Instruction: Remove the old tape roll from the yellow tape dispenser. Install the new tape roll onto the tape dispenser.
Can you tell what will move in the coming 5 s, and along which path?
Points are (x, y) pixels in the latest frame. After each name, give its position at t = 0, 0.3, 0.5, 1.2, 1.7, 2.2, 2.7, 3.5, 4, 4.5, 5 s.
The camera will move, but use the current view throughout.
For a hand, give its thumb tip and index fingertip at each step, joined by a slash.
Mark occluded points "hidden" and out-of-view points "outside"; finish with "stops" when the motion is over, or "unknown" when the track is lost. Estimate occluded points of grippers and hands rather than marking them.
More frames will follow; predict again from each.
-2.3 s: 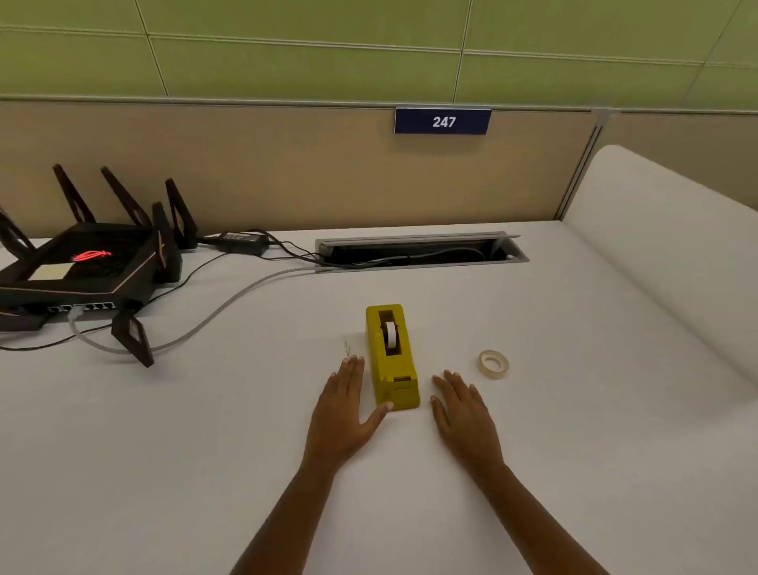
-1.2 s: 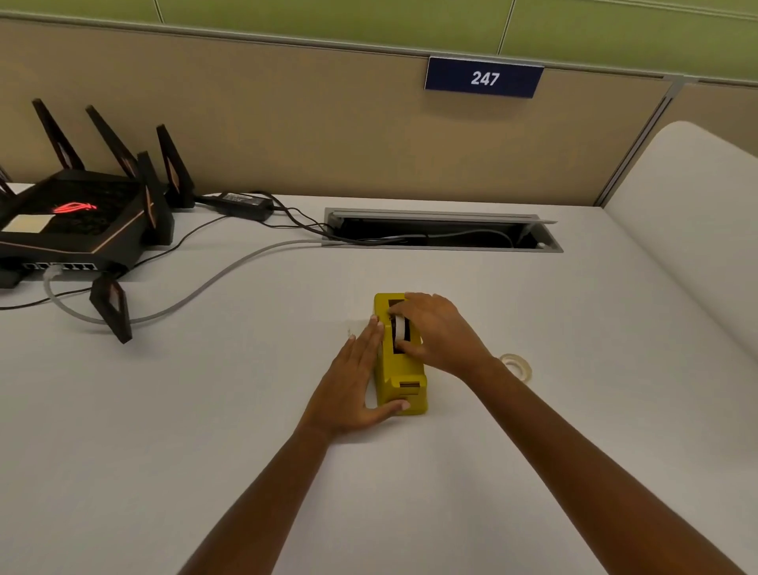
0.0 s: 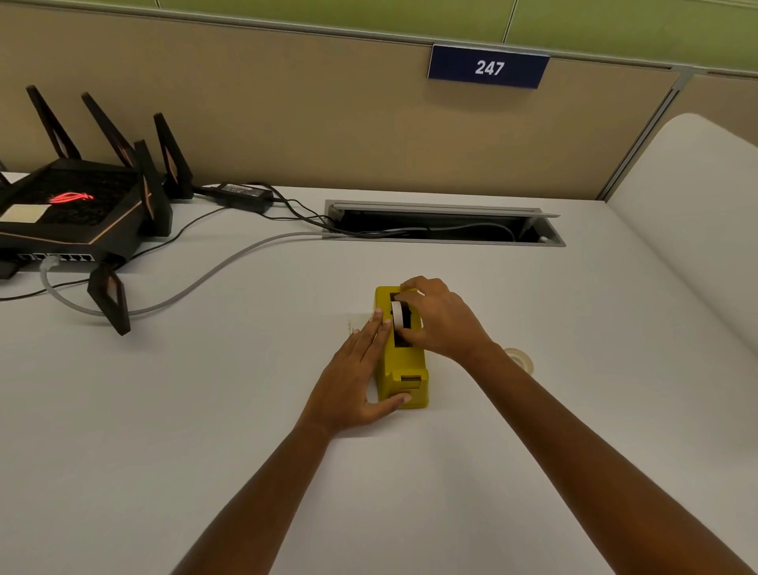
white tape roll: (397, 315) (398, 313) (397, 313) (399, 313) (400, 335) (399, 332) (346, 334) (332, 349) (323, 358) stops
black tape spindle: (405, 317) (406, 315) (406, 315) (405, 315) (399, 333) (404, 331) (427, 329) (439, 338) (423, 329) (414, 335) (417, 334)
left hand: (413, 394)/(387, 315) (413, 392)/(388, 315) (413, 392)/(388, 315) (406, 380)/(388, 317) (401, 347)/(390, 318) (399, 332)/(390, 312) (357, 333)/(336, 312) (367, 332)/(345, 313) (437, 324)/(434, 317) (426, 331)/(420, 323) (431, 330)/(430, 324)
right hand: (394, 327)/(396, 292) (392, 323)/(391, 291) (394, 320)/(392, 288) (396, 325)/(399, 289) (395, 347)/(397, 305) (399, 342)/(394, 304) (418, 343)/(418, 298) (435, 351)/(434, 327) (433, 337)/(430, 311) (503, 370)/(510, 355) (504, 366)/(509, 382)

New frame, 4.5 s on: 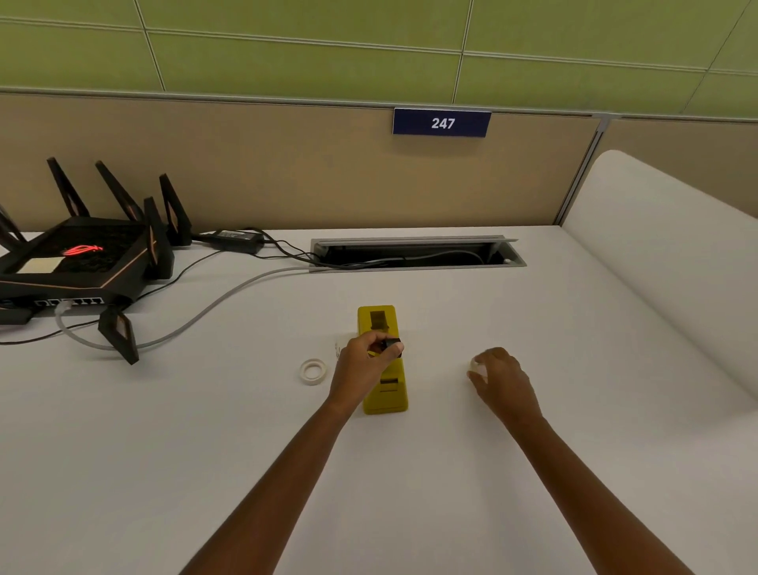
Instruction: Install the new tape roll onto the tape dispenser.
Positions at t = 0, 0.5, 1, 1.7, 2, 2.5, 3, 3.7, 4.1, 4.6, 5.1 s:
black tape spindle: (391, 345) (393, 343) (395, 337) (397, 337) (399, 334) (395, 334) (393, 329) (378, 322) (374, 323) stops
beige tape roll: (478, 368) (474, 365) (416, 345) (408, 339) (405, 334) (402, 333) (399, 328) (383, 322) (380, 321) (379, 323) (383, 328)
left hand: (400, 340)/(395, 335) (403, 338)/(403, 334) (398, 336)/(396, 325) (397, 336)/(395, 323) (400, 334)/(393, 324) (403, 333)/(390, 325) (368, 319)/(387, 316) (401, 384)/(369, 339) stops
right hand: (473, 373)/(479, 360) (473, 368)/(480, 384) (423, 346)/(411, 342) (411, 342)/(410, 329) (404, 340)/(408, 325) (405, 337)/(408, 326) (392, 331)/(402, 320) (379, 318)/(387, 316) (373, 318)/(385, 315) (373, 320)/(385, 315) (368, 328)/(382, 313)

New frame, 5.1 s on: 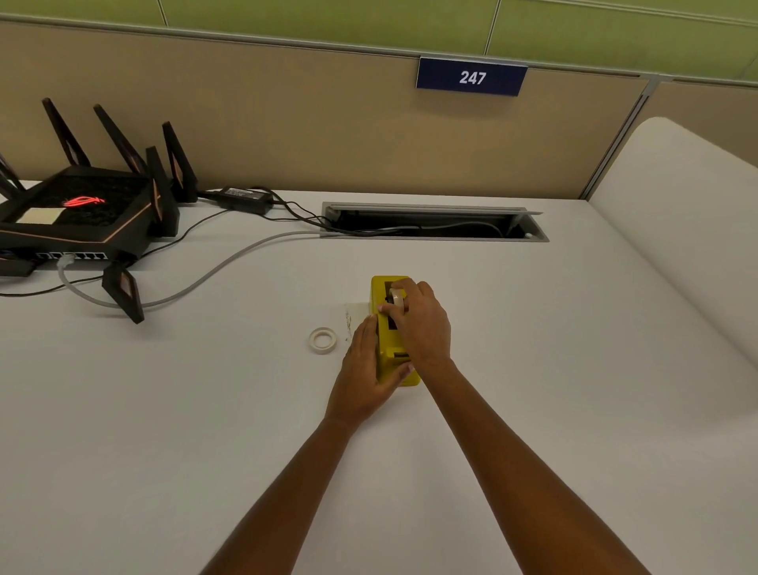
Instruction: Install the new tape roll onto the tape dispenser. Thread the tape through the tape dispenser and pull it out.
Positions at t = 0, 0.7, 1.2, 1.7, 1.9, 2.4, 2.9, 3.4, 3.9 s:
left hand: (413, 359)/(378, 312) (412, 359)/(379, 313) (413, 359)/(380, 314) (398, 329)/(378, 297) (401, 322)/(386, 284) (404, 313)/(388, 287) (402, 306)/(389, 288) (405, 311)/(389, 288) (405, 313)/(389, 290)
right hand: (383, 298)/(398, 283) (399, 310)/(398, 289) (393, 311)/(395, 289) (399, 309)/(394, 294) (400, 305)/(393, 293) (400, 301)/(396, 296) (395, 303)/(399, 299) (396, 303)/(399, 294) (399, 297)/(400, 293)

